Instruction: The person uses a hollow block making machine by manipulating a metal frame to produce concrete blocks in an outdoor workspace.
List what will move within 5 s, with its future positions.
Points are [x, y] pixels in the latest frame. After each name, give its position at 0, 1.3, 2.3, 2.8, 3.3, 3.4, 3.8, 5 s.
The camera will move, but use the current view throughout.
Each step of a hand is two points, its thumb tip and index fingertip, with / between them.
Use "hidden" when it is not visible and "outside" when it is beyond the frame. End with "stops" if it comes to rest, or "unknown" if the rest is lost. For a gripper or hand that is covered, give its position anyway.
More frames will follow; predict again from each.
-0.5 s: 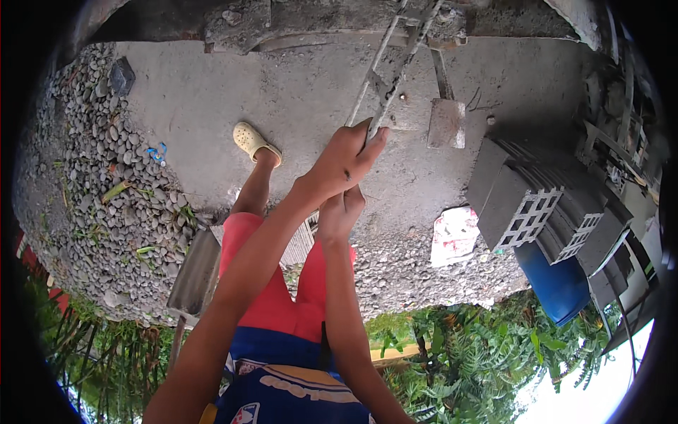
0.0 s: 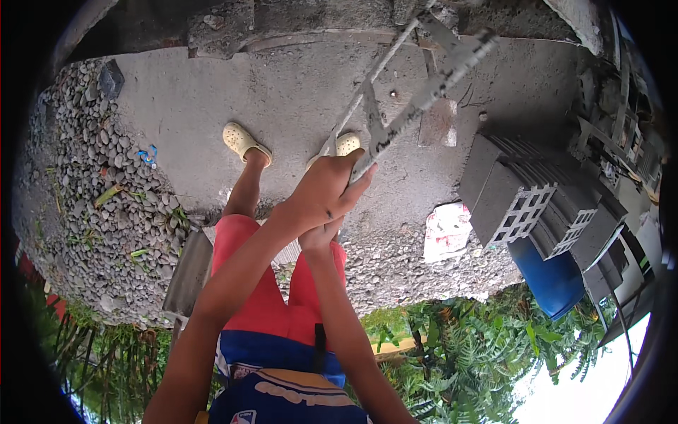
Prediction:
ladder-shaped gray metal frame: [375, 117] [418, 144] [372, 92] [385, 93] [415, 117] [392, 106] [362, 94] [256, 95]
left hand: [368, 161]/[356, 163] [427, 192]/[391, 179] [397, 129]/[376, 143] [410, 136]/[385, 150] [435, 144]/[392, 159] [418, 136]/[383, 155] [398, 130]/[374, 131] [263, 128]/[275, 151]
right hand: [312, 190]/[308, 179] [317, 196]/[316, 188] [321, 199]/[317, 187] [325, 200]/[319, 190] [325, 200]/[322, 189] [334, 193]/[327, 182] [313, 186]/[295, 180] [265, 195]/[266, 199]

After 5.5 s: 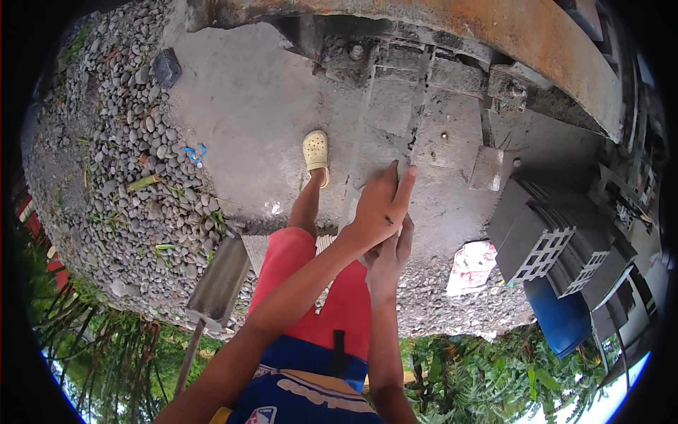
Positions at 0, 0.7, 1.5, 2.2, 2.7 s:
ladder-shaped gray metal frame: [386, 136] [415, 156] [384, 151] [380, 113] [369, 109]
left hand: [408, 167]/[399, 181] [417, 180]/[403, 195] [380, 179]/[375, 198] [373, 135]/[373, 158] [372, 134]/[360, 158]
right hand: [392, 225]/[392, 210] [385, 228]/[387, 210] [366, 224]/[356, 216] [368, 189]/[351, 188] [360, 184]/[343, 175]

